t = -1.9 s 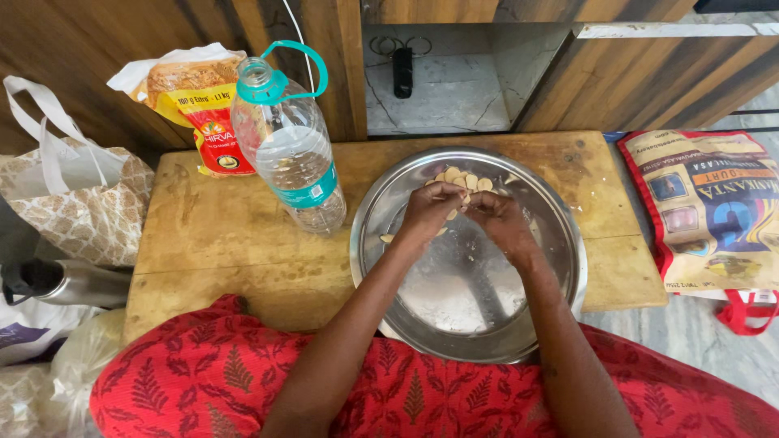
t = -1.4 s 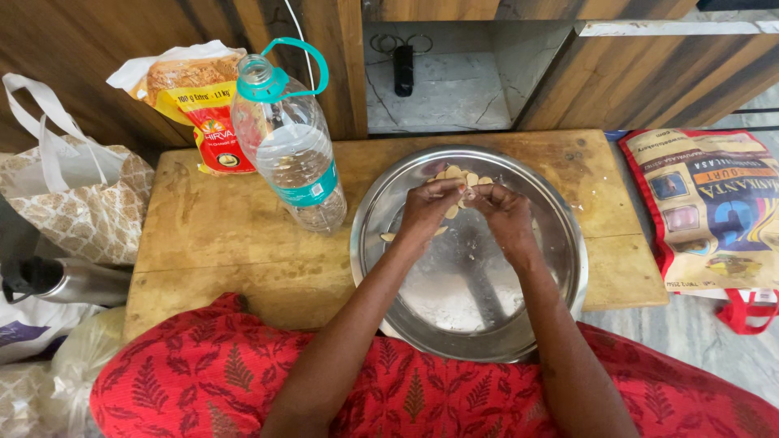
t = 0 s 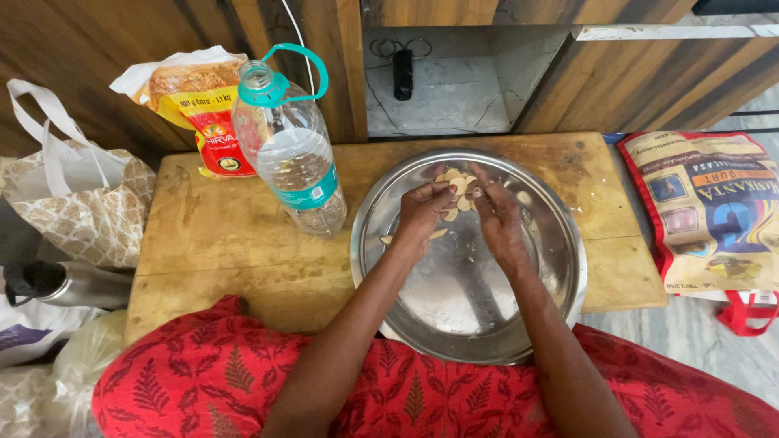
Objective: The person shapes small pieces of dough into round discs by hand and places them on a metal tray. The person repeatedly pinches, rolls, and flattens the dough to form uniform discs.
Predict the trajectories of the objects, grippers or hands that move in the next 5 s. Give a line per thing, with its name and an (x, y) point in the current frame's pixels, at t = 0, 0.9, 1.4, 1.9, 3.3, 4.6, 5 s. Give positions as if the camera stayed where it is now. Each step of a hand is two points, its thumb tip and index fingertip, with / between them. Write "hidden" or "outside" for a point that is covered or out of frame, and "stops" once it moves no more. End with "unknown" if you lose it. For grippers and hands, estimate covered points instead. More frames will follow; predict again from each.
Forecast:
small dough disc: (460, 187) (463, 191) (460, 188) (459, 188) (468, 190) (462, 192) (481, 200)
left hand: (455, 191)/(456, 189) (465, 200)/(465, 191) (457, 188)/(459, 189) (455, 187)/(456, 186) (461, 192)/(463, 189) (460, 196)/(460, 189) (437, 184)/(438, 184)
right hand: (476, 193)/(473, 168) (472, 194)/(462, 175) (467, 196)/(463, 176) (479, 195)/(471, 172) (481, 207)/(467, 176) (466, 200)/(463, 184) (484, 201)/(482, 188)

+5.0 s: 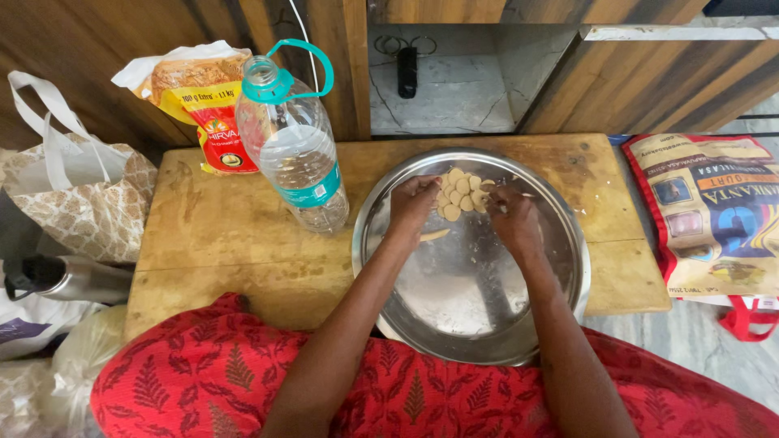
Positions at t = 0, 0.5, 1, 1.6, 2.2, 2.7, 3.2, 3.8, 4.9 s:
small dough disc: hidden hidden hidden (442, 228) (444, 225) (459, 215) (441, 225) (424, 218) hidden
left hand: (441, 183)/(442, 183) (446, 230)/(435, 231) (434, 236)/(436, 228) (442, 235)/(437, 216) (437, 239)/(440, 223) (437, 221)/(445, 215) (431, 169)/(465, 181) (413, 171)/(449, 169) (445, 190)/(468, 173)
right hand: (488, 200)/(486, 188) (481, 202)/(483, 192) (452, 238)/(442, 220) (445, 239)/(439, 225) (452, 246)/(446, 230) (467, 218)/(462, 206) (446, 229)/(441, 221) (448, 223)/(439, 204) (467, 214)/(473, 157)

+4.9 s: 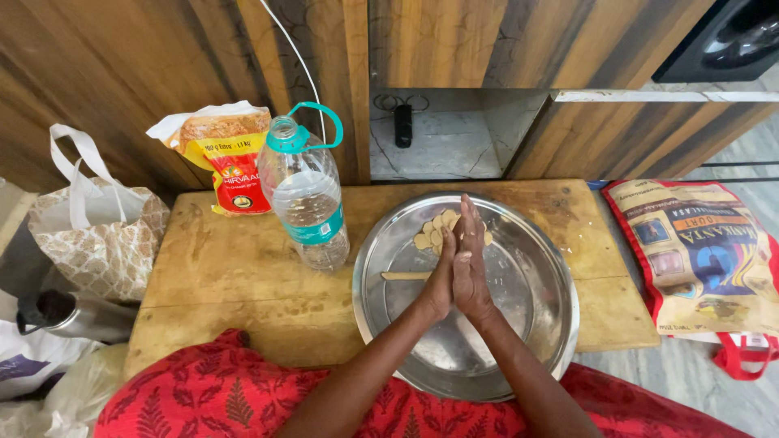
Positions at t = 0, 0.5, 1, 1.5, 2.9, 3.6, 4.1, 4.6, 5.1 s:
small dough disc: hidden hidden hidden hidden (448, 248) (465, 233) (466, 235) (469, 231) (466, 237)
left hand: (442, 233)/(462, 218) (433, 225)/(452, 216) (449, 238)/(452, 205) (439, 239)/(468, 220) (433, 207)/(450, 212) (462, 236)/(461, 235) (460, 236)/(461, 234) (462, 232)/(461, 227) (465, 241)/(464, 243)
right hand: (462, 254)/(466, 204) (454, 259)/(455, 211) (444, 277)/(444, 219) (455, 281)/(460, 218) (450, 253)/(444, 241) (469, 234)/(464, 228) (469, 237)/(461, 226) (478, 229)/(472, 227) (469, 238)/(466, 232)

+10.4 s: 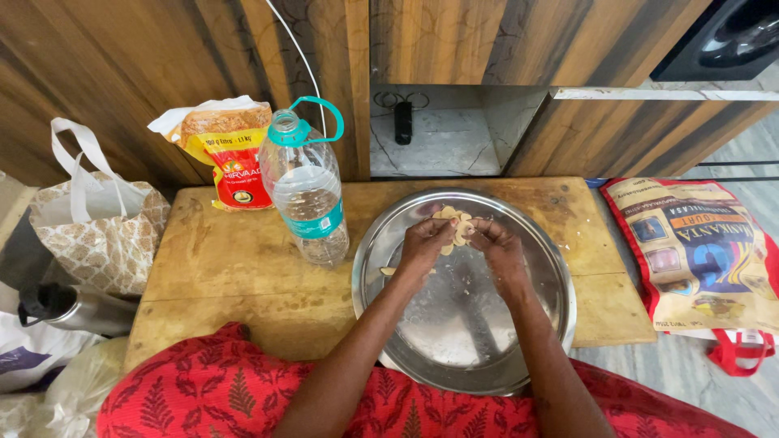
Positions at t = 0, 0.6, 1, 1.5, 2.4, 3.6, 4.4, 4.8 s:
right hand: (468, 234)/(466, 226) (473, 231)/(465, 224) (471, 231)/(465, 231) (463, 238)/(464, 217) (466, 241)/(469, 216) (470, 229)/(474, 208) (473, 230)/(478, 209) (466, 231)/(467, 215)

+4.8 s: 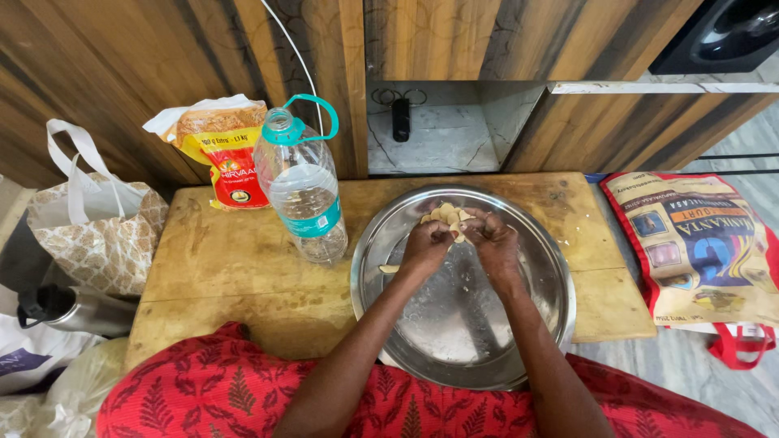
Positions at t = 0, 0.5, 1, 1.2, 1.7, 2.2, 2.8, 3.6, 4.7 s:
small dough disc: (458, 227) (462, 225) (457, 222) (455, 224) (457, 230) (456, 234) (464, 252) (466, 233) (476, 232)
left hand: (456, 236)/(453, 236) (455, 230)/(457, 232) (449, 226)/(452, 226) (451, 231)/(453, 231) (454, 230)/(454, 229) (450, 232)/(451, 228) (438, 225)/(439, 225) (427, 220)/(429, 220) (434, 235)/(436, 234)
right hand: (463, 227)/(464, 212) (468, 223)/(471, 205) (460, 233)/(461, 216) (456, 237)/(456, 218) (461, 231)/(455, 227) (465, 230)/(457, 226) (466, 251)/(461, 240) (474, 232)/(468, 217) (482, 230)/(483, 220)

